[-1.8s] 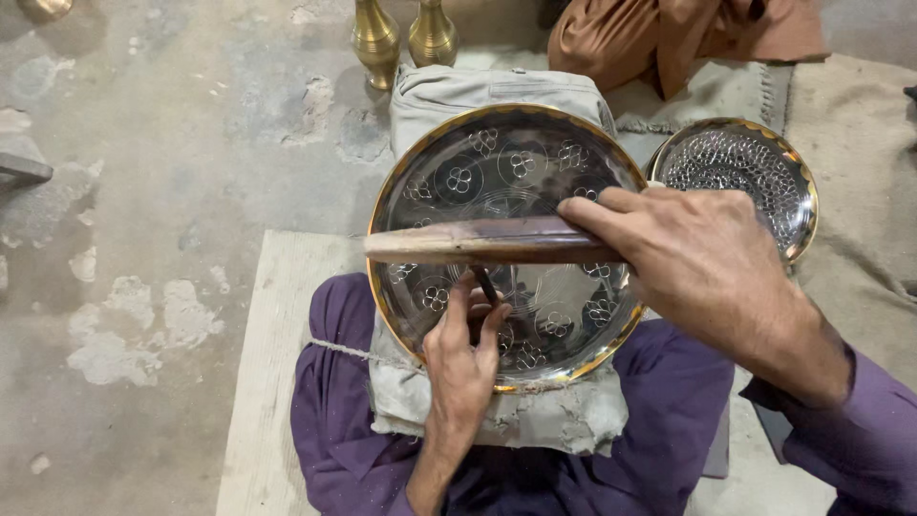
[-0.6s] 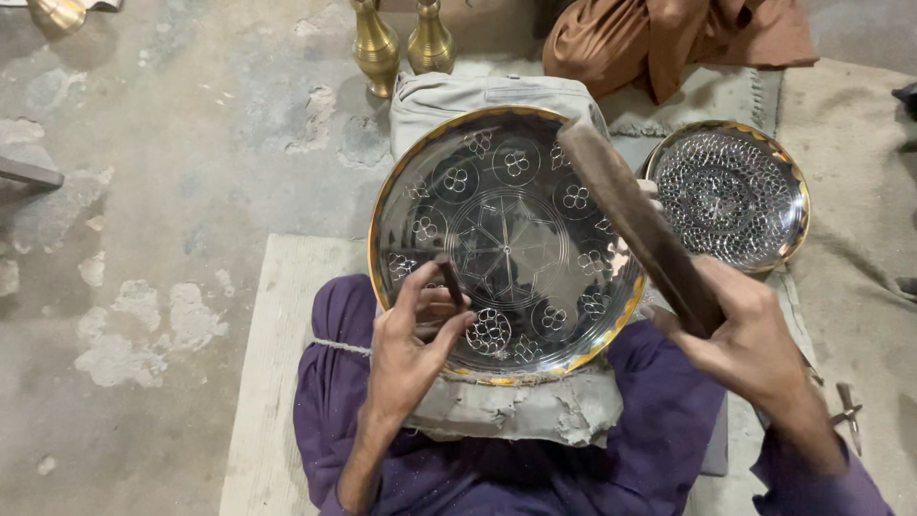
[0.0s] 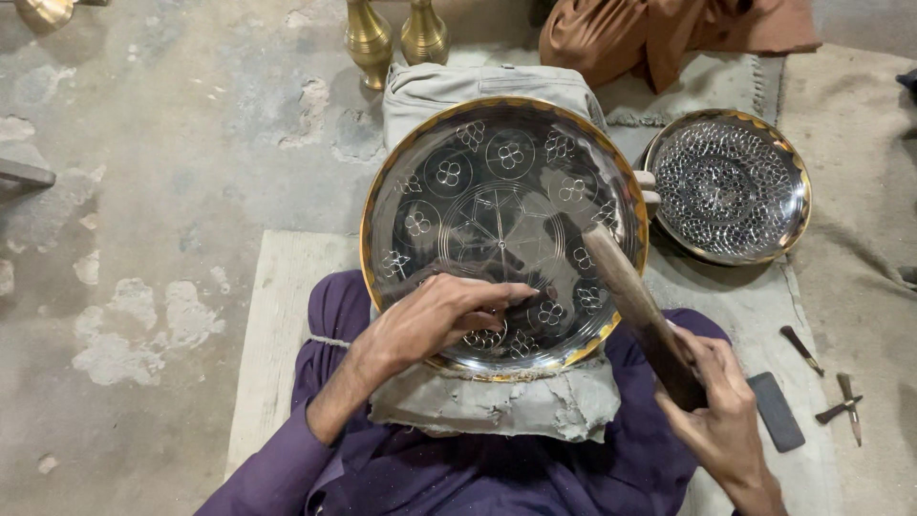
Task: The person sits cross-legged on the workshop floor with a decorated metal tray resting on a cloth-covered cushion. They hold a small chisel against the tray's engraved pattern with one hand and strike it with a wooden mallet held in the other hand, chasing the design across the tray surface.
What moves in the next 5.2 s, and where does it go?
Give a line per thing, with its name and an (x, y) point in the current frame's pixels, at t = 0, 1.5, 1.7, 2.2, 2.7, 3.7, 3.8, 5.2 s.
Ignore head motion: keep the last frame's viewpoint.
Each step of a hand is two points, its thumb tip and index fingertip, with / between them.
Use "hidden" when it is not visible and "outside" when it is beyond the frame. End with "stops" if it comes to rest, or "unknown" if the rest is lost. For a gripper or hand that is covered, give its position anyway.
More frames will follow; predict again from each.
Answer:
wooden mallet: (649, 324) (622, 345) (661, 386) (657, 355) (641, 339) (611, 256) (557, 218) (647, 297)
small dark metal chisel: (524, 297) (524, 313) (541, 338) (529, 313) (521, 296) (477, 299) (468, 296) (530, 299)
left hand: (493, 330)/(534, 284) (479, 342)/(536, 295) (487, 351)/(547, 320) (495, 331)/(542, 290) (493, 331)/(529, 283) (481, 319)/(469, 277) (481, 319)/(464, 278) (510, 330)/(527, 286)
right hand: (659, 388)/(677, 328) (654, 402)/(658, 351) (642, 419)/(667, 384) (663, 409)/(683, 355) (671, 389)/(668, 337) (647, 263)/(583, 227) (620, 261)/(574, 199) (686, 333)/(679, 267)

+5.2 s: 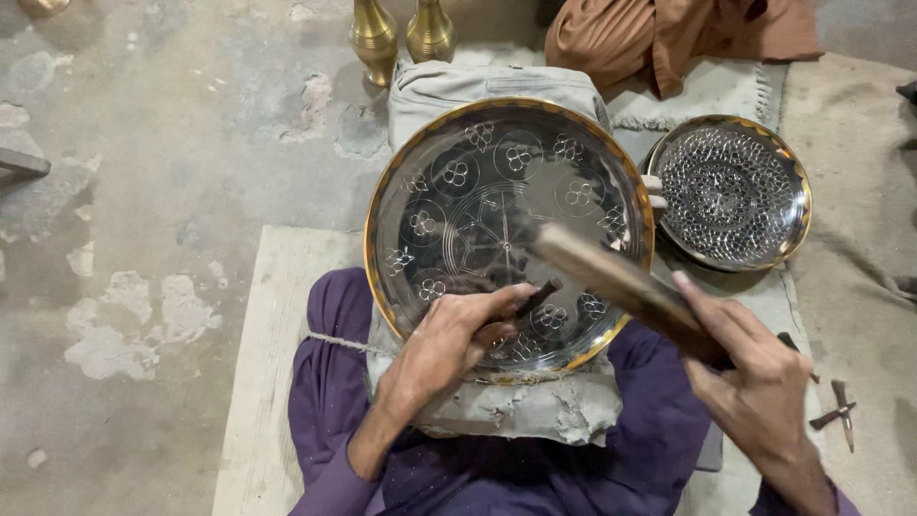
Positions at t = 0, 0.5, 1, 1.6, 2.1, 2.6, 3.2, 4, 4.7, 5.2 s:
wooden mallet: (648, 301) (648, 300) (575, 210) (781, 359) (639, 257) (625, 245) (648, 221) (643, 236) (677, 287) (661, 304)
small dark metal chisel: (532, 301) (480, 291) (475, 295) (435, 272) (413, 305) hidden hidden (490, 244) (507, 252) (532, 280)
left hand: (511, 332)/(529, 287) (491, 319)/(475, 272) (485, 321)/(467, 276) (448, 296)/(432, 254) (426, 328)/(412, 286) (503, 455)/(527, 435) (510, 422)/(545, 400) (492, 267)/(495, 208) (504, 288)/(511, 224) (514, 302)/(551, 269)
right hand: (686, 338)/(681, 272) (691, 358)/(675, 280) (636, 273)/(612, 184) (600, 374)/(624, 365) (608, 325)/(625, 312) (599, 316)/(617, 306) (615, 301)/(632, 285) (613, 309)/(629, 299) (630, 351)/(648, 340) (629, 359)/(658, 338)

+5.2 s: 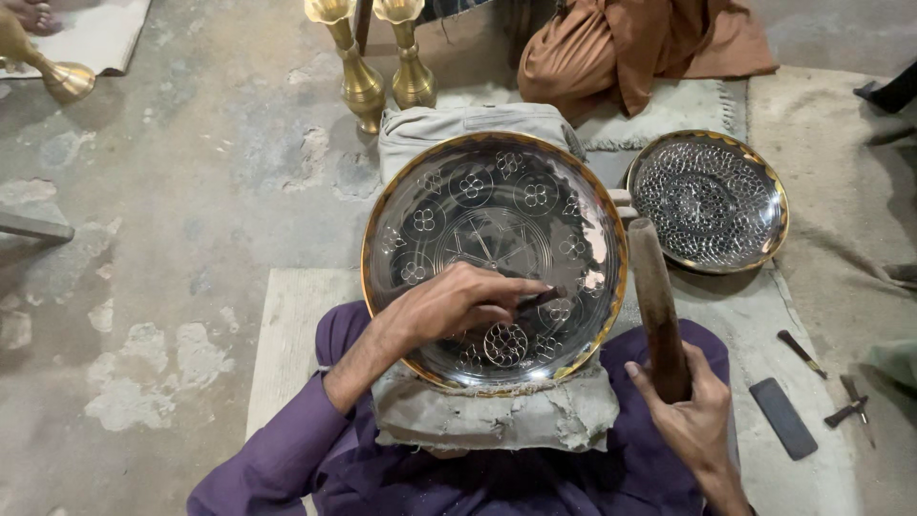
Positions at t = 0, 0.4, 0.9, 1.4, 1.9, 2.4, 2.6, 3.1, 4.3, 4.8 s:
wooden mallet: (658, 312) (626, 324) (615, 321) (600, 274) (563, 247) (599, 267) (621, 285) (675, 295) (705, 411) (681, 408)
small dark metal chisel: (527, 298) (531, 312) (533, 306) (519, 287) (494, 284) (517, 287) (536, 299) (538, 306) (556, 349) (552, 354)
left hand: (512, 321)/(544, 286) (512, 332)/(550, 302) (514, 332)/(551, 299) (503, 315)/(515, 271) (492, 313)/(488, 266) (506, 318)/(516, 268) (514, 325)/(537, 279) (516, 331)/(542, 287) (511, 334)/(562, 331) (501, 338)/(552, 333)
right hand: (634, 370)/(660, 347) (636, 372)/(656, 340) (638, 376)/(652, 329) (649, 323)/(641, 266) (630, 293)/(596, 219) (661, 329)/(649, 261) (655, 344)/(667, 297) (653, 348)/(672, 323) (639, 340)/(661, 338) (633, 344)/(655, 341)

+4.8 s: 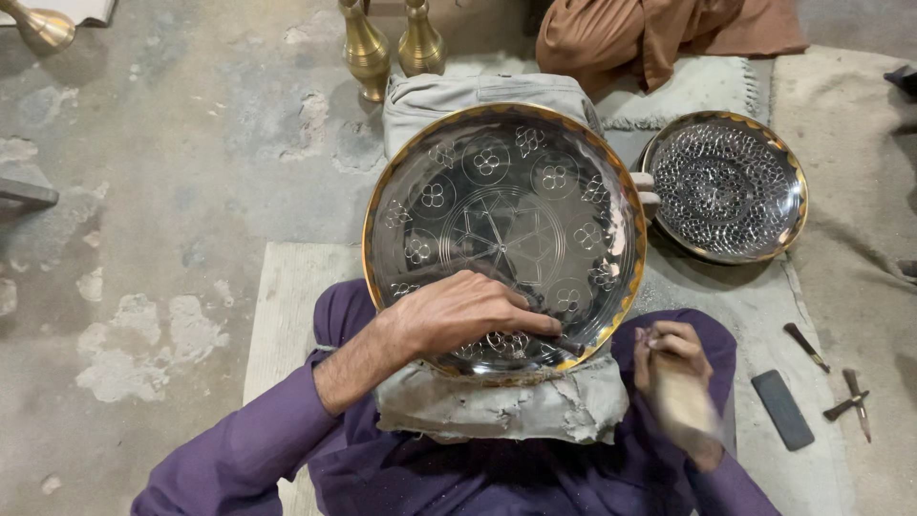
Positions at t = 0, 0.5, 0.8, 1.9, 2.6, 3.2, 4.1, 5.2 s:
wooden mallet: (682, 397) (638, 316) (616, 288) (525, 213) (627, 277) (636, 288) (617, 323) (706, 383)
small dark metal chisel: (557, 341) (537, 299) (527, 290) (462, 281) (531, 288) (533, 291) (534, 302) (546, 336)
left hand: (505, 323)/(558, 319) (494, 307)/(546, 286) (496, 313)/(530, 275) (479, 303)/(458, 263) (507, 317)/(533, 268) (507, 318)/(532, 269) (510, 324)/(546, 293) (500, 323)/(550, 317)
right hand: (637, 331)/(661, 329) (637, 345)/(644, 324) (653, 338)/(661, 297) (607, 254)/(560, 182) (667, 343)/(674, 290) (661, 350)/(666, 304) (648, 377)/(658, 335) (640, 364)/(648, 354)

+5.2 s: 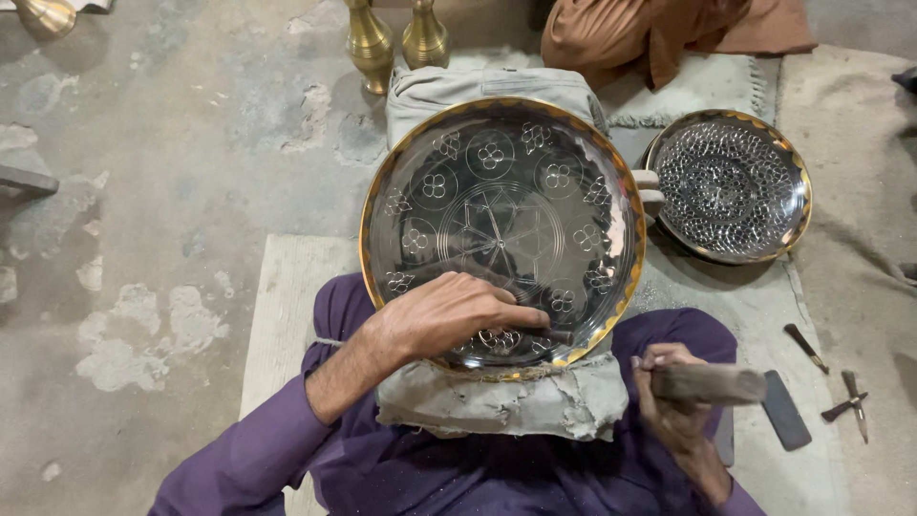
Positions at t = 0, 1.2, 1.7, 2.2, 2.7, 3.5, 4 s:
wooden mallet: (705, 383) (553, 206) (516, 218) (601, 248) (628, 267) (609, 285) (612, 299)
small dark metal chisel: (546, 333) (470, 277) (445, 288) (512, 277) (517, 283) (518, 286) (523, 292)
left hand: (500, 319)/(550, 314) (470, 310)/(462, 259) (467, 307)/(442, 267) (496, 310)/(508, 261) (498, 313)/(515, 265) (495, 318)/(514, 267) (491, 322)/(520, 273)
right hand: (639, 362)/(647, 353) (619, 271)/(593, 193) (599, 254)/(552, 186) (643, 313)/(643, 235) (663, 333)/(677, 261) (657, 340)/(655, 273) (666, 359)/(658, 291)

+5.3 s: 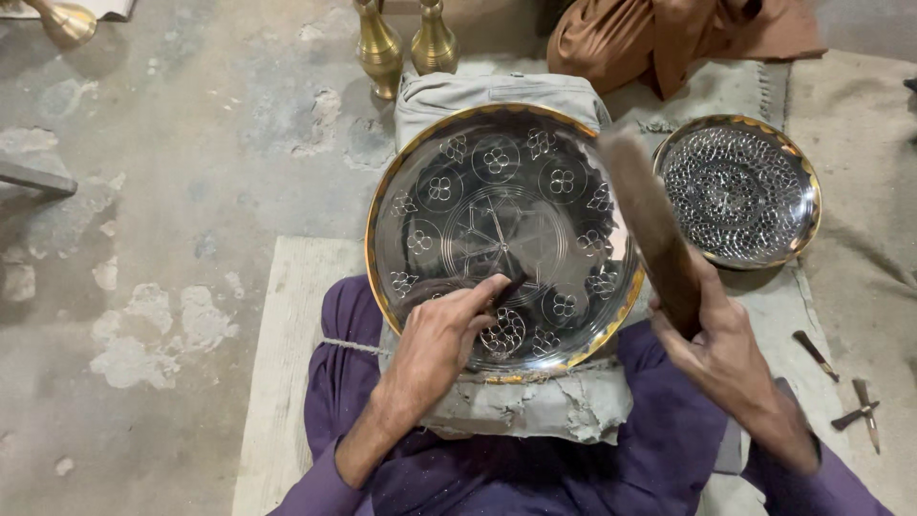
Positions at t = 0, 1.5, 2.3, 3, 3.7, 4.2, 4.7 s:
wooden mallet: (655, 236) (589, 241) (592, 275) (695, 263) (664, 298) (613, 199) (548, 229)
small dark metal chisel: (504, 294) (496, 284) (501, 287) (514, 304) (512, 303) (483, 290) (462, 299)
left hand: (487, 319)/(502, 274) (496, 320)/(489, 270) (496, 320)/(493, 272) (499, 331)/(519, 284) (491, 332)/(516, 288) (481, 325)/(475, 281) (479, 328)/(457, 287)
right hand: (660, 321)/(654, 240) (653, 290)/(619, 215) (656, 310)/(629, 229) (660, 348)/(673, 273) (663, 364)/(667, 295) (645, 281)/(623, 196) (629, 258)/(585, 189)

